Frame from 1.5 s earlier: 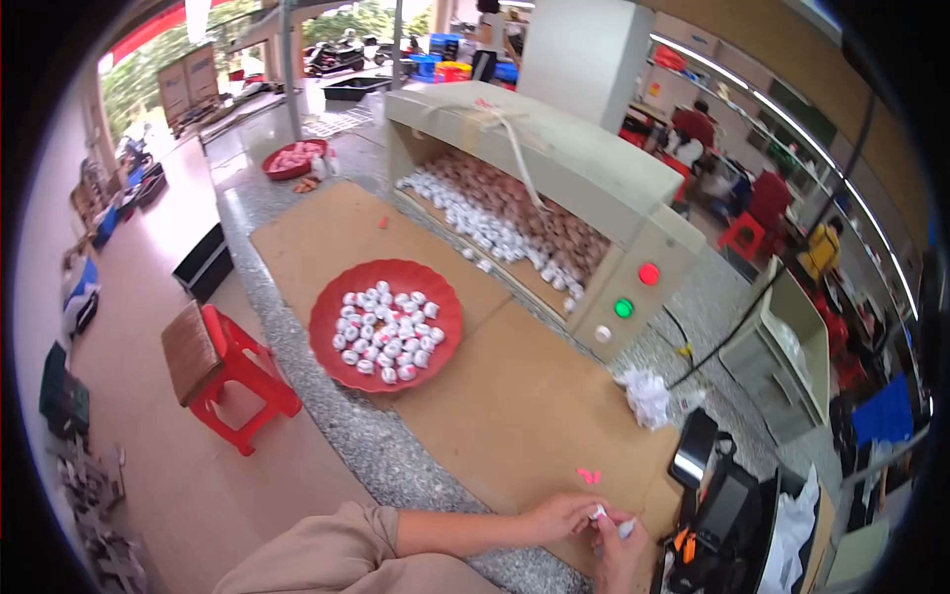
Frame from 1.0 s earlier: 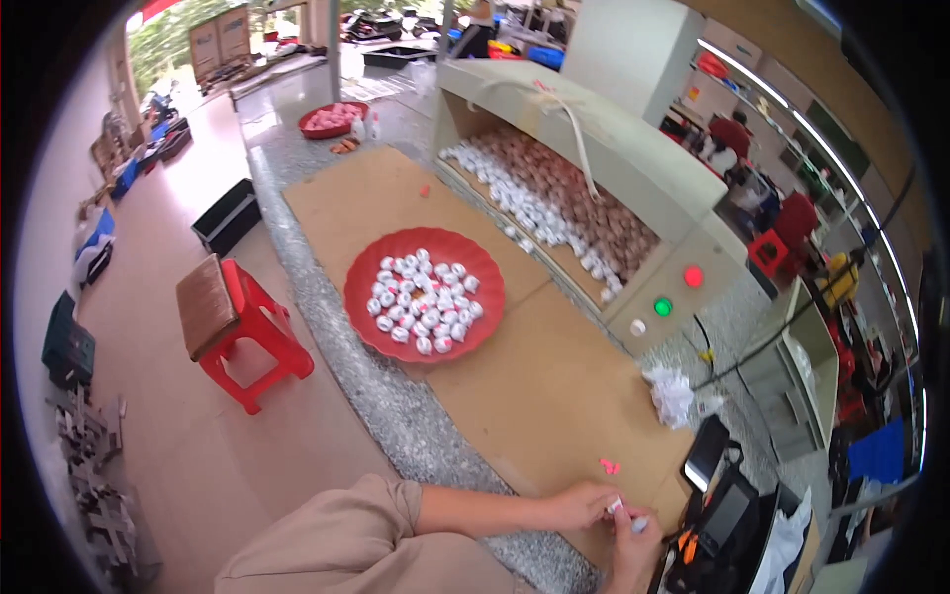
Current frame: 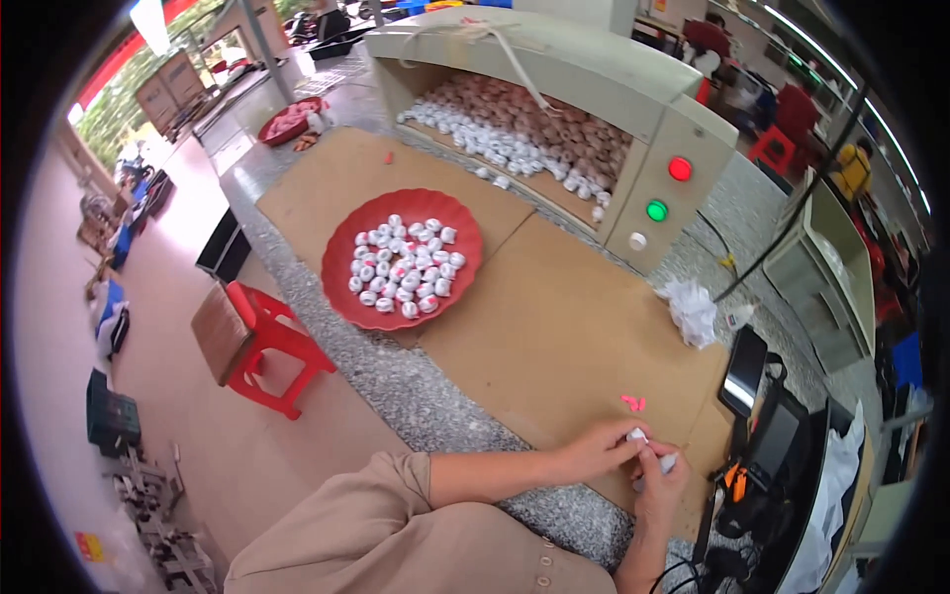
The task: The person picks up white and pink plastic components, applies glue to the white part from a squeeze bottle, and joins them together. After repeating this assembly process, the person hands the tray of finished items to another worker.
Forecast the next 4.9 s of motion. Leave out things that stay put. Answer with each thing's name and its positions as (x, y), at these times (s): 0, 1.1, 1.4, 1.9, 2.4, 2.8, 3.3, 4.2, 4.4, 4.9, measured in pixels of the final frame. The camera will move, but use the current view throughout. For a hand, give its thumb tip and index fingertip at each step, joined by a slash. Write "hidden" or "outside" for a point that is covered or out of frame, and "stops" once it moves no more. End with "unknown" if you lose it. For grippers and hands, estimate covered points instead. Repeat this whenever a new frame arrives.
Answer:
translucent glue squeeze bottle: (665, 465) (675, 445) (700, 460) (703, 476) (695, 476) (691, 474) (691, 475) (680, 483) stops
left hand: (642, 442)/(651, 435) (627, 419)/(635, 421) (624, 416)/(638, 423) (619, 414)/(631, 426) (623, 421)/(643, 427) unknown
right hand: (644, 447)/(648, 448) (690, 440)/(687, 425) (704, 461)/(714, 443) (703, 475)/(718, 462) (693, 476)/(709, 465) (689, 474)/(706, 464) (683, 474)/(702, 464) (661, 478)/(695, 472) (667, 477)/(699, 471) (671, 478)/(695, 470)

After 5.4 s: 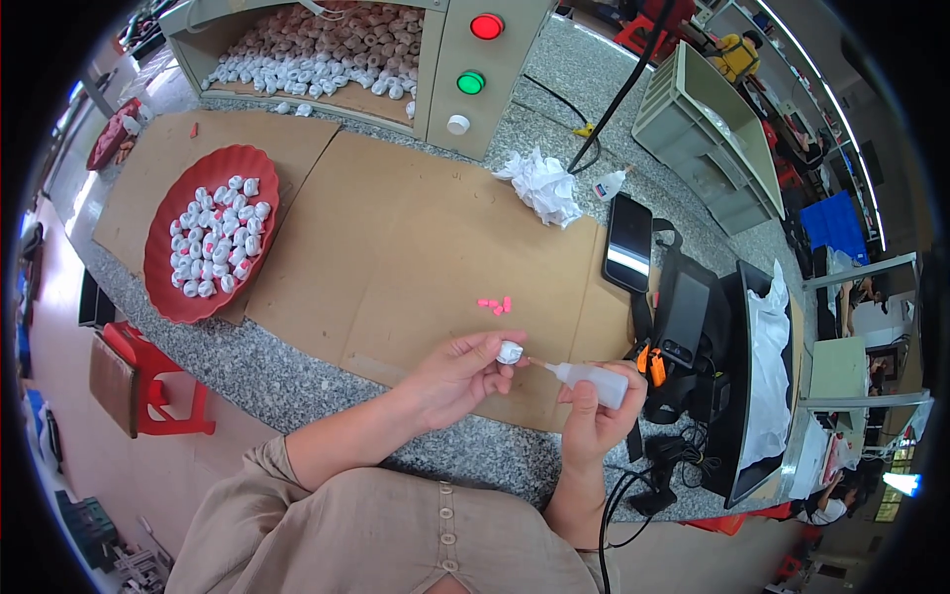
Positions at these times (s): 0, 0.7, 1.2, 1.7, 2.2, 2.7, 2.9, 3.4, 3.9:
translucent glue squeeze bottle: (595, 383) (519, 291) (534, 281) (547, 380) (540, 379) (533, 378) (528, 379) stops
white plastic part: (509, 352) (536, 420) (453, 376) (502, 353) (501, 360) (498, 362) (492, 364) (482, 354) (482, 352)
small pink plastic piece: (493, 303) (497, 301) (500, 300) (518, 360) hidden hidden hidden hidden (486, 352)
left hand: (493, 333)/(521, 339) (522, 399)/(557, 406) (432, 362)/(466, 362) (484, 345)/(509, 335) (489, 356)/(513, 346) (489, 359)/(511, 350) (487, 361)/(508, 356) (484, 361)/(498, 346) (476, 348)/(494, 345)
right hand: (582, 385)/(609, 368) (499, 301)/(505, 290) (507, 290)/(505, 285) (529, 364)/(532, 354) (515, 366)/(515, 365) (511, 368)/(513, 369) (504, 369)/(506, 367) (497, 367)/(498, 357) (499, 363)/(496, 357)

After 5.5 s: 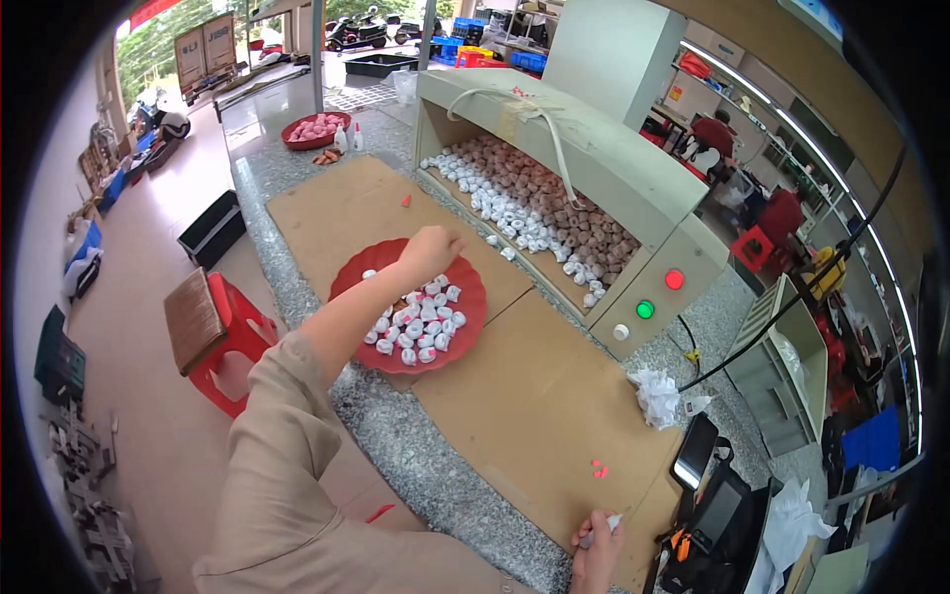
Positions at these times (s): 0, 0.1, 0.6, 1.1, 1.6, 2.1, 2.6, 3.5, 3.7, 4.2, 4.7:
translucent glue squeeze bottle: (606, 527) (606, 530) (604, 532) (609, 531) (601, 534) (603, 533) (600, 525) (648, 508) (647, 519) (638, 541) (632, 538)
bunch of white plastic parts: hidden hidden hidden hidden hidden (558, 300) (566, 515) (567, 483) (569, 487) (574, 498) (574, 496)
left hand: (462, 244)/(457, 244) (506, 243)/(507, 241) (579, 281)/(574, 262) (571, 264)/(569, 249) (568, 264)/(571, 255) (569, 286)/(570, 295) (580, 496)/(585, 514) (579, 474)/(587, 476) (576, 478)/(582, 476) (577, 497)/(584, 494) (576, 497)/(584, 492)
right hand: (599, 512)/(600, 515) (598, 516)/(598, 518) (596, 517)/(596, 518) (598, 520)/(597, 518) (591, 522)/(591, 520) (596, 521)/(595, 521) (586, 513)/(585, 503) (649, 508)/(659, 495) (650, 519)/(658, 509) (633, 538)/(650, 533) (626, 534)/(642, 530)

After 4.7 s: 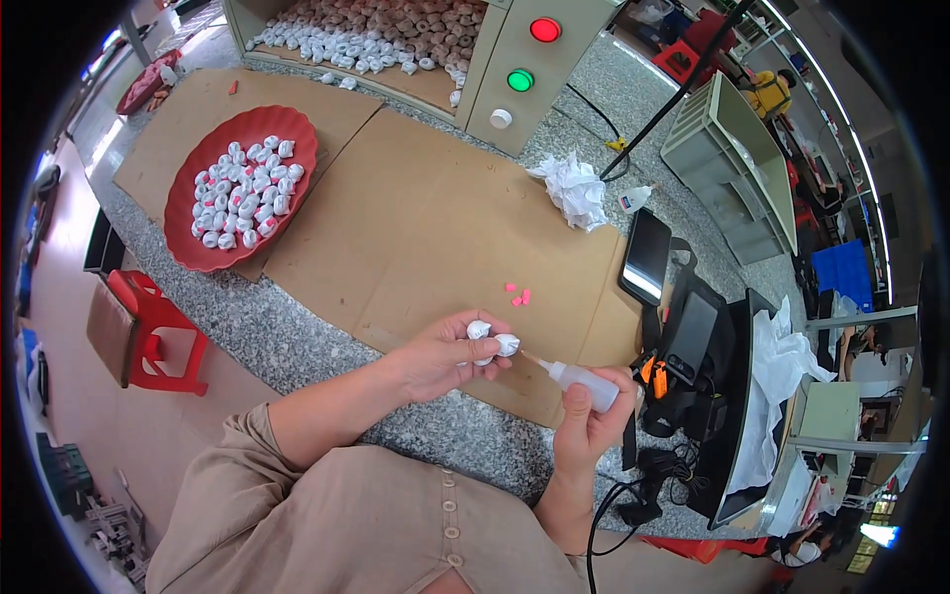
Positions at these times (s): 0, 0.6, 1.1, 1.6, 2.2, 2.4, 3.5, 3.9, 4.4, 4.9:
translucent glue squeeze bottle: (585, 386) (583, 386) (581, 385) (577, 389) (581, 388) (578, 389) (578, 389) (599, 351) (547, 308) (562, 379)
small pink plastic piece: (517, 301) (517, 301) (517, 301) (517, 301) (517, 301) (517, 301) (517, 301) (517, 301) (516, 301) (528, 362)

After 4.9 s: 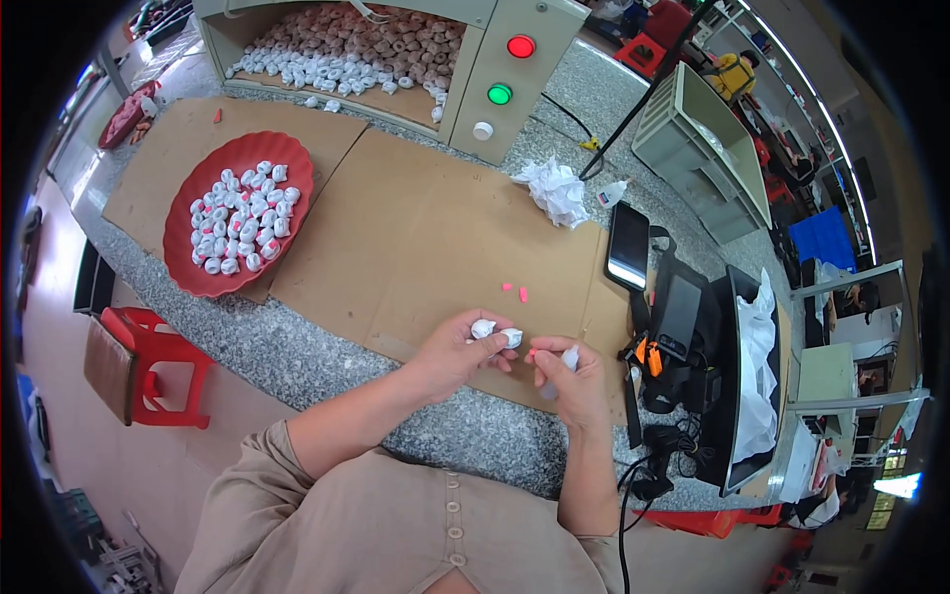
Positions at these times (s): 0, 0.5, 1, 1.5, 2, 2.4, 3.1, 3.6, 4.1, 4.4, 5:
translucent glue squeeze bottle: (564, 367) (556, 363) (547, 371) (544, 371) (542, 369) (540, 365) (540, 367) (553, 372) (555, 370) (551, 367) (544, 369)
bunch of white plastic parts: (496, 334) (499, 348) (494, 352) (488, 343) (483, 356) (487, 347) (486, 331) (486, 329) (495, 343) stops
small pink plastic piece: (533, 353) (522, 358) (512, 359) (516, 348) (514, 359) (515, 348) (520, 344) (528, 354) (529, 350) (524, 351) (516, 349)
left hand: (503, 336)/(511, 327) (511, 354)/(518, 346) (507, 357)/(514, 350) (506, 351)/(510, 345) (504, 363)/(505, 358) (504, 351)/(506, 348) (495, 333)/(499, 326) (495, 332)/(498, 324) (508, 350)/(510, 339) (508, 353)/(511, 341) (510, 358)/(509, 342)
right hand: (540, 351)/(536, 338) (527, 360)/(533, 355) (519, 359)/(519, 352) (517, 361)/(516, 345) (514, 366)/(513, 359) (519, 353)/(514, 349) (523, 349)/(515, 338) (532, 358)/(526, 347) (534, 352)/(531, 347) (533, 350)/(533, 346) (525, 349)/(522, 345)

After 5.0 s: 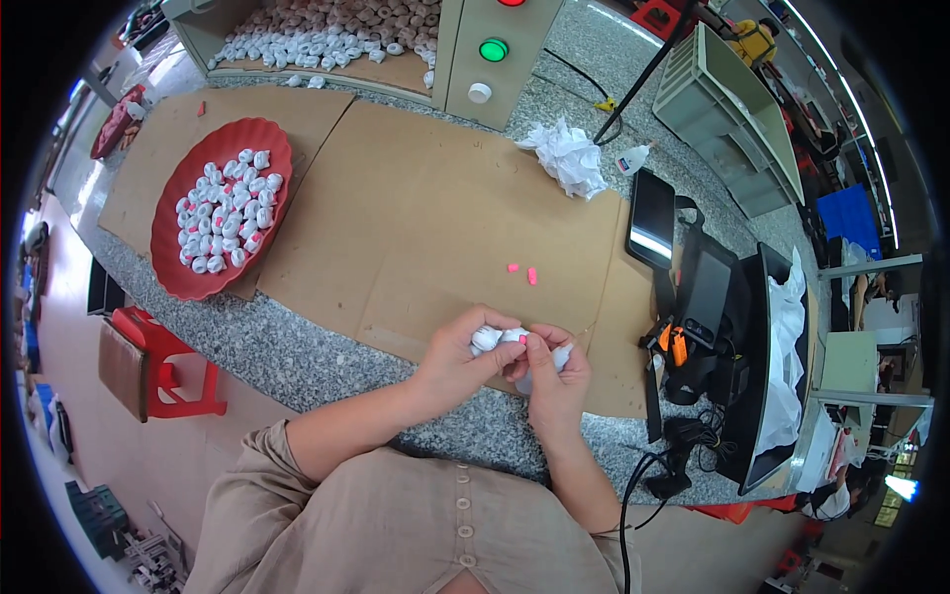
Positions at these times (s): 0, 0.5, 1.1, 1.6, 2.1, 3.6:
translucent glue squeeze bottle: (555, 361) (549, 359) (548, 352) (553, 357) (562, 354) (603, 356)
bunch of white plastic parts: (496, 339) (487, 324) (485, 326) (488, 329) (481, 310) (490, 324)
small pink plastic piece: (522, 340) (516, 329) (518, 327) (520, 334) (492, 290) (492, 290)
left hand: (516, 349)/(516, 331) (506, 330)/(506, 323) (505, 330)/(508, 322) (508, 337)/(511, 323) (489, 312)/(497, 297) (499, 325)/(509, 316)
right hand: (534, 339)/(531, 334) (527, 339)/(519, 331) (523, 336)/(519, 328) (527, 339)/(525, 331) (551, 335)/(560, 325) (597, 357)/(612, 338)

